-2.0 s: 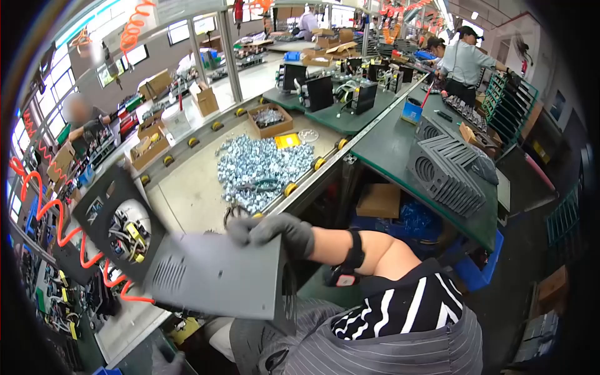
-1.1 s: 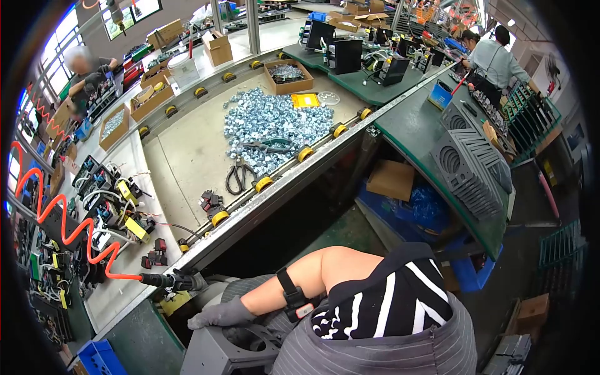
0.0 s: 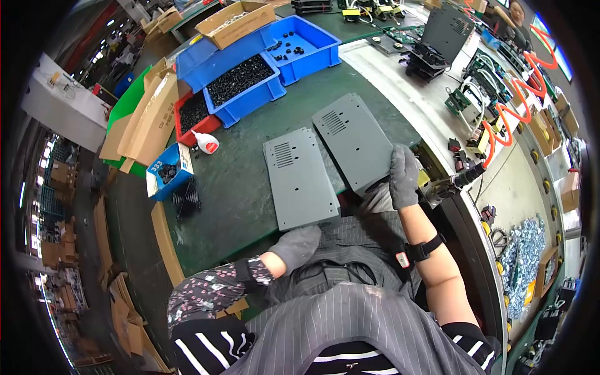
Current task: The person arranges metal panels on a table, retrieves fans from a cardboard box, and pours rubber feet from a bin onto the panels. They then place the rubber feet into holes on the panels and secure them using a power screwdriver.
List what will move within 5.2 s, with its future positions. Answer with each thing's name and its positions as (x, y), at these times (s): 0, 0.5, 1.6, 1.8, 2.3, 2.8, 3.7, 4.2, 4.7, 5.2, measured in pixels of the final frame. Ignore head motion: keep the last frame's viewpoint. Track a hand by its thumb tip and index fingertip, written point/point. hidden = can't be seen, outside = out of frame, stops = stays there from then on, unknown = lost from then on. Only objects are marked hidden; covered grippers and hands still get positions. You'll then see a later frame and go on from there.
gray vented metal panel: (300, 178) (285, 175) (240, 204) stops
gray vented metal panel: (356, 141) (335, 150) (388, 124) (387, 124) (367, 135) (355, 131) hidden hidden hidden hidden
left hand: (308, 242)/(309, 237) (304, 221)/(313, 191) (270, 248)/(264, 219) (275, 250)/(261, 219) (272, 248)/(245, 219) (285, 234)/(256, 205) (231, 264)/(224, 247) (170, 243)/(163, 237) (190, 219)/(173, 217) (193, 211)/(194, 212)
right hand: (397, 149)/(392, 150) (358, 198)/(366, 151) (418, 151)/(425, 130) (420, 156)/(423, 131) (395, 171)/(400, 151) (371, 182)/(372, 141) (384, 178)/(376, 127) (381, 183)/(370, 128) (386, 174)/(378, 126) (393, 168)/(387, 125)

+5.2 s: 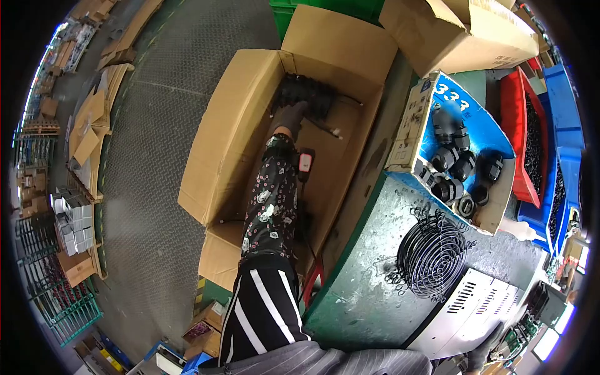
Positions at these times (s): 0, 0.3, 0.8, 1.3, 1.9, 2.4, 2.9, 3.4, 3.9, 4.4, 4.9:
bunch of black cooling fans: (307, 97) (306, 93) (307, 93) (310, 113) (259, 202) stops
small blue carton marked 333: (453, 153) (453, 153) (453, 153) (453, 153) (453, 153) (453, 153) (453, 153) (453, 153) (453, 153) (453, 153) (496, 169)
black plastic cable gland: hidden hidden hidden hidden hidden hidden hidden (438, 121) (438, 121) (439, 133) (469, 151)
left hand: (305, 111)/(300, 108) (322, 94)/(307, 95) (314, 98)/(302, 100) (311, 135)/(304, 133) (253, 217)/(245, 213) (317, 342)/(325, 333) (417, 357)/(438, 340) (426, 350)/(441, 343) (472, 155)/(487, 137) (452, 145)/(462, 132) (463, 153)/(481, 142)
right hand: (475, 335)/(503, 324) (475, 335)/(503, 325) (477, 334)/(502, 325) (477, 335)/(502, 323) (477, 334)/(502, 323) (473, 337)/(504, 323) (468, 341)/(503, 326) (552, 277)/(561, 265) (554, 228)/(556, 220) (554, 229)/(555, 222) unknown

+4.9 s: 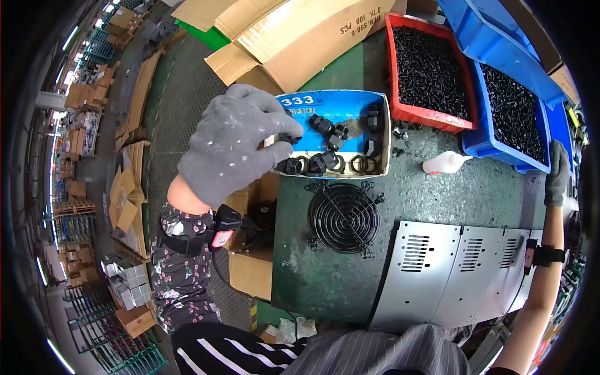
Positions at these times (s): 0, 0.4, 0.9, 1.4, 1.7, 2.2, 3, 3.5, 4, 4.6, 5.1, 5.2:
black plastic cable gland: (291, 166) (291, 166) (291, 166) (291, 165) (298, 155) (304, 147) (306, 150) (292, 127) (285, 144) stops
black plastic cable gland: (322, 125) (322, 125) (322, 125) (322, 125) (322, 125) (322, 125) (322, 125) (318, 123) (317, 130) (312, 131) stops
left hand: (281, 145)/(293, 128) (312, 160)/(336, 153) (316, 84)/(324, 72) (277, 158)/(287, 139) (287, 141)/(294, 127) (285, 135)/(287, 121) (296, 135)/(294, 124) (307, 134)/(306, 112) (276, 116)/(282, 93) (305, 136)/(318, 120) (327, 146)/(337, 120) (331, 145)/(340, 119)

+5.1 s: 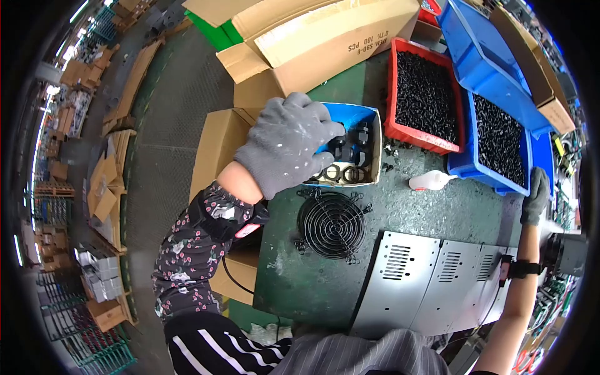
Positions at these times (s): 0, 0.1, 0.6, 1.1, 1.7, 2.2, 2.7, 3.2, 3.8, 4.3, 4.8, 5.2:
shallow cardboard box of metal parts: (532, 73) (532, 73) (532, 73) (532, 73) (532, 73) (532, 73) hidden hidden (568, 111) (536, 93) stops
pale blue empty plastic bin: (487, 67) (487, 67) (487, 67) (487, 67) (487, 67) (487, 67) (506, 70) hidden (514, 91) (501, 97) stops
bright blue plastic bin: (542, 157) (542, 157) (542, 157) (542, 157) (542, 157) (542, 157) (542, 157) (542, 157) (542, 157) (536, 166) (519, 143) (530, 155)
left hand: (326, 155)/(337, 131) (329, 154)/(341, 131) (277, 170)/(283, 138) (329, 305)/(341, 296) (338, 308)/(352, 305) (460, 178)/(476, 122) (481, 46)/(467, 49) unknown
right hand: (536, 174)/(537, 168) (537, 173)/(537, 168) (536, 171)/(535, 167) (520, 163)/(519, 147) (516, 167)/(510, 156) unknown

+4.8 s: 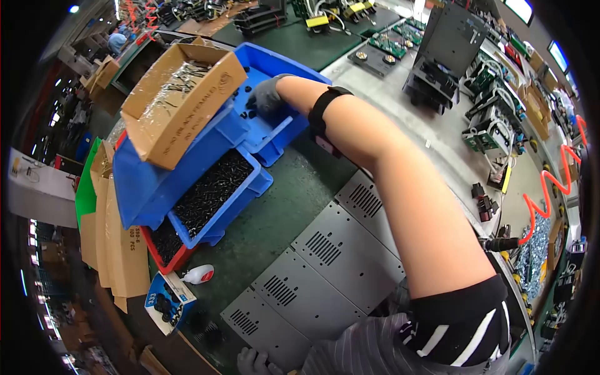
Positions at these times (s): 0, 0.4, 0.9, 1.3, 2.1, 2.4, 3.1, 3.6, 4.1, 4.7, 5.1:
bright blue plastic bin: (272, 98) (273, 100) (310, 32) (351, 27) (340, 224) (284, 333) (208, 354) (204, 344) (210, 342) (225, 326) (415, 101)
bunch of black rubber feet: (248, 103) (248, 103) (291, 43) (324, 66) (350, 249) (334, 295) (297, 307) (307, 299) (308, 287) (312, 281) (312, 281)
left hand: (272, 362)/(262, 353) (272, 361)/(263, 352) (273, 363)/(264, 355) (275, 369)/(264, 361) (308, 359)/(282, 344) (332, 325)/(289, 308) (324, 305)/(265, 298) stops
right hand: (269, 111)/(256, 107) (293, 83)/(297, 75) (358, 27)/(347, 14) (411, 63)/(403, 36) (447, 217)/(443, 161) (428, 289)/(404, 285) (334, 347)/(267, 372) (341, 334)/(279, 368) (370, 321)/(300, 368) (398, 291)/(347, 339) (480, 94)/(478, 53)

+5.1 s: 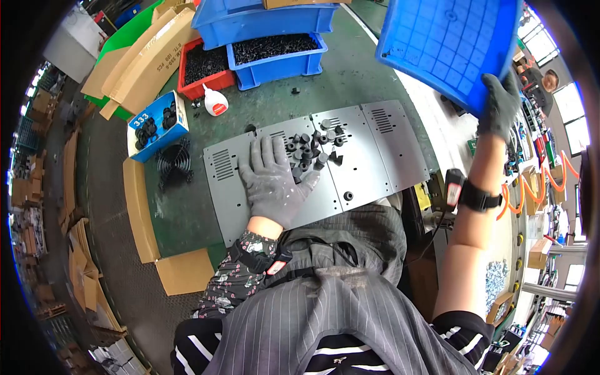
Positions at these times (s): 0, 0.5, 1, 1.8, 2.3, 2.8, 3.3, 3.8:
bright blue plastic bin: (450, 42) (369, 45) stops
black rubber foot: (250, 129) (250, 129) (253, 133) (266, 168) stops
left hand: (313, 174)/(275, 137) (311, 175)/(274, 138) (251, 123)/(246, 121) (260, 239)/(233, 194) (253, 236)/(231, 199) (184, 81)/(183, 72) (210, 71)/(210, 68) (193, 56)/(196, 54)
right hand: (488, 73)/(495, 57) (410, 51)/(413, 45) (302, 91)/(297, 85) (357, 193)/(364, 165) (361, 162)/(359, 158) (353, 162)/(355, 153) (363, 160)/(364, 154) (364, 161)/(363, 154)

